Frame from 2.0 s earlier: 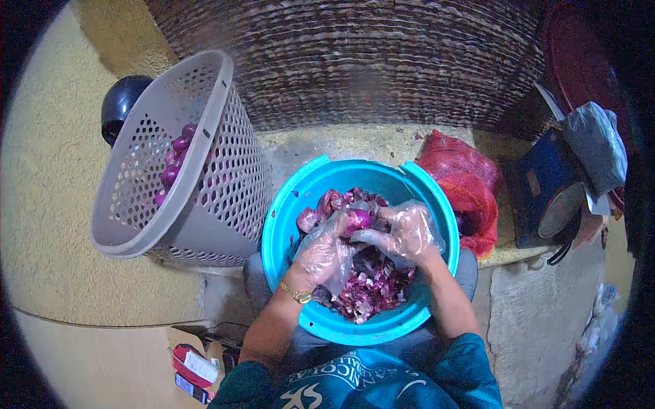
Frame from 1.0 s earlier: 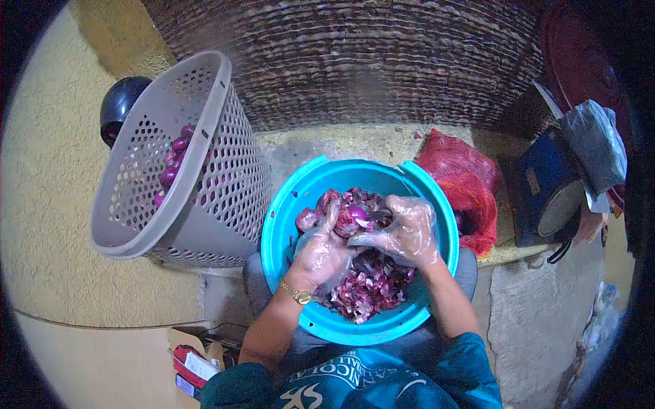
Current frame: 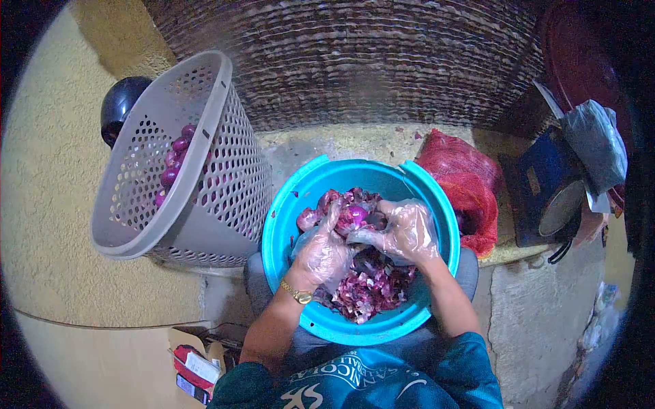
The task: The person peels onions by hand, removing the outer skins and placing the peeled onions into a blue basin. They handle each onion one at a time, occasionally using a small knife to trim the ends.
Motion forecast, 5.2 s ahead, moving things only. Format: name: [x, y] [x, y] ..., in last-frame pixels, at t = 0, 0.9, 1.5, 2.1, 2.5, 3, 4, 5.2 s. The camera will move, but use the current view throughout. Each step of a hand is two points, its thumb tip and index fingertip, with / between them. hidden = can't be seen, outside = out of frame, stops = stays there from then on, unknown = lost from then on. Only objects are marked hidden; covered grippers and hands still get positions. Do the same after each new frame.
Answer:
red onion: [352, 218] [335, 210] [348, 216] [351, 225] [352, 228] [353, 228] [348, 224] [354, 222]
left hand: [334, 204]/[353, 196] [308, 199]/[340, 196] [356, 223]/[355, 196] [338, 214]/[351, 202] [340, 214]/[356, 201] [343, 219]/[355, 206] [337, 214]/[351, 201] [340, 214]/[357, 204]
right hand: [353, 238]/[384, 224] [357, 240]/[371, 225] [357, 240]/[381, 222] [356, 245]/[383, 224] [358, 249]/[387, 225] [359, 246]/[386, 222] [358, 251]/[382, 238] [358, 239]/[381, 226]

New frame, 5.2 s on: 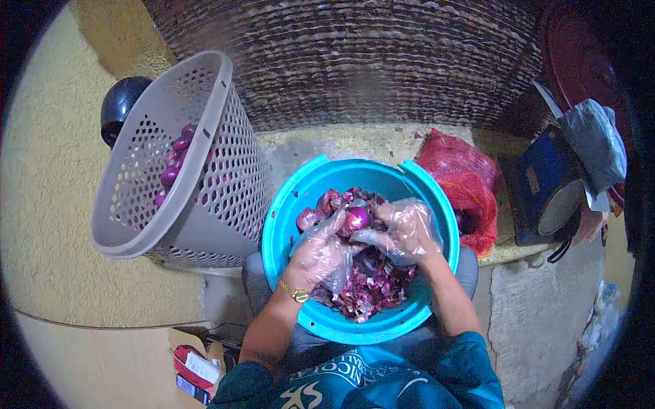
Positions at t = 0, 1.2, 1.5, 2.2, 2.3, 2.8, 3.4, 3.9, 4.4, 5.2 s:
red onion: [354, 221] [342, 219] [351, 223] [350, 219] [349, 219] [339, 215] [344, 222] [354, 228] [354, 225] [341, 217]
small knife with red handle: [379, 224] [374, 222] [374, 220] [373, 225] [372, 229] [372, 242] [376, 228] [375, 225] [375, 230] [377, 224]
left hand: [340, 213]/[357, 203] [330, 210]/[339, 195] [339, 214]/[350, 199] [346, 221]/[350, 198] [342, 218]/[348, 200] [324, 204]/[337, 193] [324, 205]/[344, 197] [345, 215]/[355, 202] [337, 214]/[352, 207] [324, 203]/[340, 193]
right hand: [358, 238]/[381, 225] [354, 246]/[379, 224] [351, 243]/[380, 224] [354, 239]/[378, 228] [354, 244]/[378, 232] [358, 264]/[379, 250] [356, 252]/[375, 227] [357, 248]/[382, 223] [359, 244]/[382, 230] [357, 252]/[374, 238]

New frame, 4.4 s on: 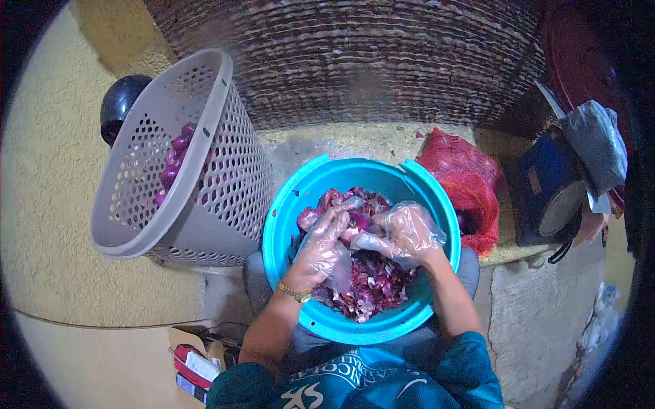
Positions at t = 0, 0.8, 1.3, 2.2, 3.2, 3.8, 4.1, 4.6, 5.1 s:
red onion: [355, 225] [342, 216] [357, 230] [356, 229] [355, 225] [339, 213] [341, 215] [351, 226] [355, 223]
small knife with red handle: [377, 230] [379, 225] [381, 221] [381, 222] [376, 233] [367, 249] [371, 241] [374, 225] [376, 227]
left hand: [339, 214]/[354, 206] [325, 203]/[342, 193] [348, 217]/[364, 205] [354, 221]/[362, 203] [349, 216]/[359, 202] [317, 201]/[340, 198] [317, 201]/[342, 197] [335, 217]/[350, 210] [345, 218]/[356, 203]
right hand: [360, 244]/[384, 230] [358, 252]/[375, 238] [363, 249]/[382, 216] [360, 248]/[382, 222] [357, 251]/[379, 236] [355, 270]/[370, 251] [361, 262]/[380, 238] [354, 250]/[374, 220] [356, 241]/[379, 230]

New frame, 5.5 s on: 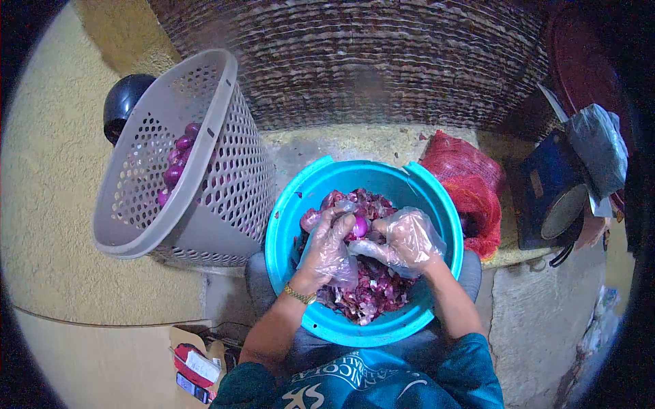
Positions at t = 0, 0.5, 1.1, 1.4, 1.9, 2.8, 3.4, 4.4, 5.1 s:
red onion: [355, 226] [338, 215] [329, 236] [344, 246] [359, 247] [359, 251] [361, 254] [369, 254] [360, 248]
small knife with red handle: [377, 236] [384, 247] [379, 239] [387, 246] [386, 247] [386, 253] [388, 254] [394, 248] [388, 265]
left hand: [347, 217]/[352, 208] [322, 202]/[340, 198] [311, 228]/[321, 212] [322, 233]/[345, 220] [342, 235]/[358, 220] [344, 236]/[360, 219] [351, 245]/[365, 226] [351, 244]/[375, 235] [346, 234]/[365, 228]
right hand: [356, 250]/[381, 239] [358, 272]/[367, 252] [362, 258]/[390, 239] [365, 269]/[390, 245] [361, 271]/[384, 241] [368, 276]/[395, 257] [370, 267]/[384, 251] [376, 271]/[403, 246] [373, 280]/[387, 266]

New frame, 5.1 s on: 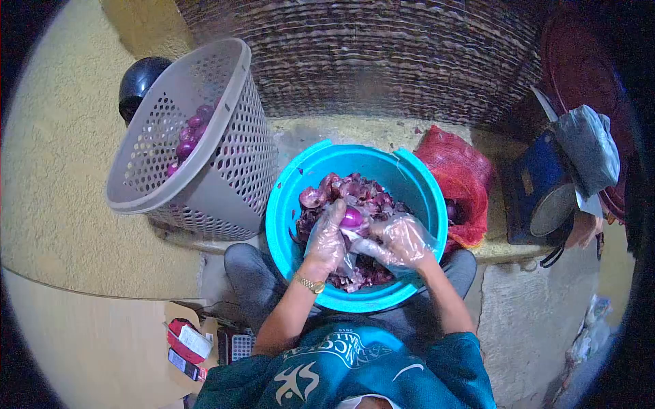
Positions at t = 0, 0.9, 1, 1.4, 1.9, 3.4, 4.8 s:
red onion: [350, 218] [355, 218] [353, 220] [349, 218] [342, 216] [328, 224] [335, 222]
small knife with red handle: [375, 235] hidden hidden hidden hidden [392, 220] [388, 238]
left hand: [338, 203]/[356, 201] [336, 205]/[356, 205] [333, 205]/[353, 206] [332, 204]/[348, 199] [324, 203]/[338, 201] [315, 210]/[329, 202] [318, 207]/[332, 200]
right hand: [361, 247]/[374, 237] [353, 235]/[365, 208] [351, 236]/[363, 211] [359, 223]/[367, 214] [357, 233]/[360, 222] [373, 221]/[390, 224] [400, 197]/[388, 197]

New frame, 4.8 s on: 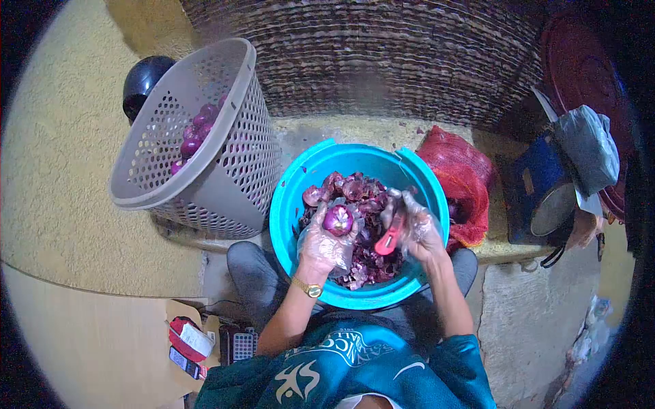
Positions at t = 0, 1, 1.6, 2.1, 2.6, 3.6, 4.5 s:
small knife with red handle: [391, 235] [373, 220] [368, 241] [382, 220] [374, 216] stops
left hand: [322, 205]/[335, 198] [331, 210]/[348, 201] [329, 206]/[340, 198] [323, 205]/[335, 196] [335, 205]/[349, 200] stops
right hand: [402, 195]/[391, 195] [350, 237]/[372, 216] [353, 251]/[373, 241] [363, 237]/[391, 223] [351, 236]/[380, 220] [349, 231]/[373, 219] [350, 231]/[376, 217]

